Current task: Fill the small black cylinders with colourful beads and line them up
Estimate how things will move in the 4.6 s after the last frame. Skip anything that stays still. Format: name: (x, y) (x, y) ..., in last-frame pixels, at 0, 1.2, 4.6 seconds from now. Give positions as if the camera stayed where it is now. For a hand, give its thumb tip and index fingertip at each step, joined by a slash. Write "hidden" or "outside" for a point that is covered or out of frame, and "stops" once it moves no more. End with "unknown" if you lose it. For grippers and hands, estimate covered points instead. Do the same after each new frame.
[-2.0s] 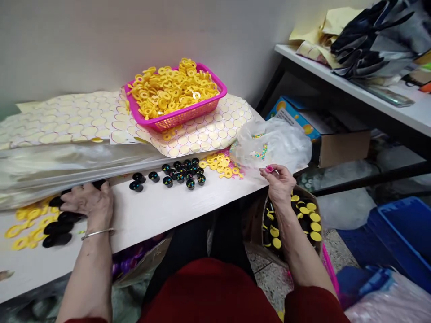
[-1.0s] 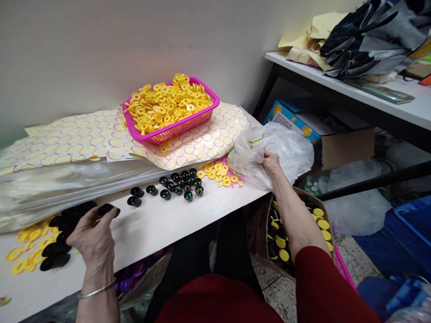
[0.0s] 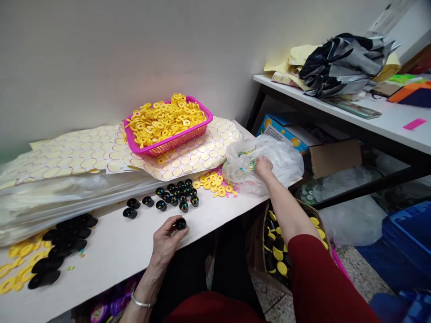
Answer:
small black cylinder: (180, 224) (190, 222) (184, 208)
left hand: (186, 228)/(181, 218) (196, 227)/(191, 216) unknown
right hand: (254, 163)/(252, 162) (243, 166)/(246, 167) (256, 186)/(259, 181)

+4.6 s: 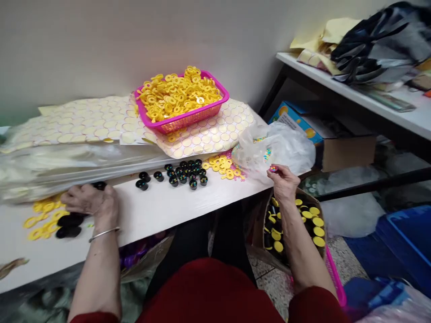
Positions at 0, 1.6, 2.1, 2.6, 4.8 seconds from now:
small black cylinder: (68, 231) (68, 231) (68, 231) hidden (154, 189)

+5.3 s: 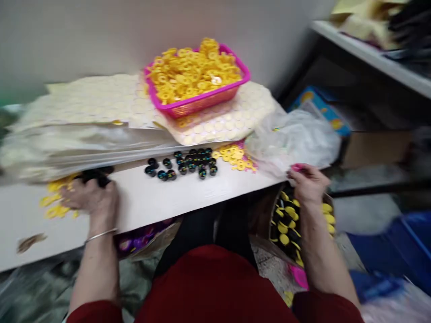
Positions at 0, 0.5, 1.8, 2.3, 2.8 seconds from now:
small pink scoop: (296, 168) (255, 196) (290, 150) hidden hidden
small black cylinder: (102, 180) (132, 181) (212, 207) (217, 204) (220, 195)
left hand: (119, 181)/(107, 183) (143, 184)/(129, 180) (220, 210)/(218, 201) (223, 207)/(220, 199) (227, 200)/(223, 191)
right hand: (292, 167)/(299, 167) (251, 199)/(252, 192) (290, 152)/(291, 148) unknown

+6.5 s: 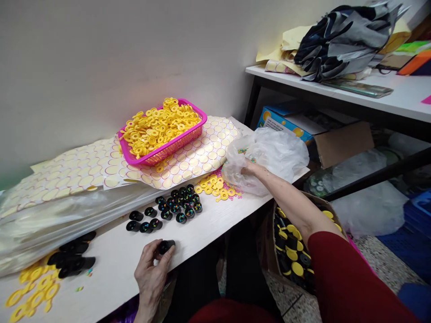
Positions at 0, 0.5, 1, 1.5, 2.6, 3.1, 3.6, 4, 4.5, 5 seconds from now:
small pink scoop: hidden (251, 166) hidden hidden (223, 218) (239, 205) (254, 193) (262, 163) hidden hidden
small black cylinder: (166, 246) (172, 250) (182, 249) (204, 238) (215, 226) (207, 228) (177, 232) stops
left hand: (172, 246)/(162, 240) (178, 249)/(167, 243) (186, 249)/(177, 243) (210, 240)/(202, 232) (219, 229)/(219, 223) (213, 229)/(211, 223) (184, 232)/(176, 225) (188, 231)/(177, 226) (239, 190)/(251, 184) (219, 209)/(222, 207)

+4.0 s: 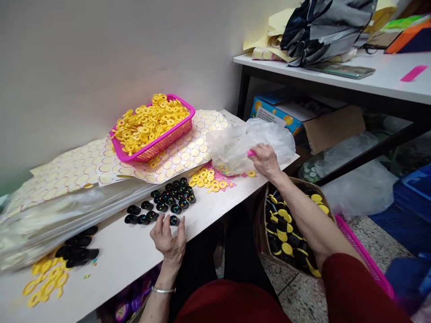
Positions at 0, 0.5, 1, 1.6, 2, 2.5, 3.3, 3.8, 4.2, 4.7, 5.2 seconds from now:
small pink scoop: (251, 153) hidden hidden (244, 158) (234, 186) (230, 197) (221, 214) (236, 164) (242, 170) stops
small black cylinder: (131, 219) (131, 219) (131, 219) (127, 222) (169, 227) (202, 242) (195, 237) (227, 187) (230, 195) (214, 216) (210, 220)
left hand: (181, 221)/(170, 216) (228, 179)/(239, 173) (210, 199)/(213, 197) (137, 222)/(131, 218) (178, 228)/(175, 218) (210, 245)/(212, 234) (205, 240)/(203, 226) (230, 192)/(231, 184) (228, 199)/(233, 190) (224, 219)/(218, 208) (216, 224)/(214, 215)
right hand: (250, 153)/(250, 155) (237, 189)/(232, 188) (241, 161)/(245, 165) (232, 163)/(239, 161) (218, 198)/(221, 191) (210, 241)/(211, 240) (210, 231)/(212, 221) (240, 161)/(235, 168) (244, 177)/(230, 184) (243, 187)/(228, 193) (211, 203)/(213, 201)

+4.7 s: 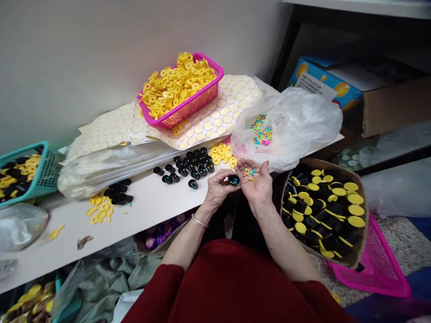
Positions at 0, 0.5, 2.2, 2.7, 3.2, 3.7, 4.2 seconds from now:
small black cylinder: (233, 180) (227, 185) (186, 183) stops
small black cylinder: (158, 170) (158, 170) hidden (209, 203) (214, 203) (202, 203) (146, 207)
left hand: (242, 184)/(237, 175) (232, 190)/(231, 182) unknown
right hand: (268, 157)/(249, 162) (231, 169)/(232, 167) (234, 184)/(213, 189) (223, 183)/(207, 188) (208, 207)/(200, 196) (218, 177)/(207, 183) (150, 195)/(147, 195)

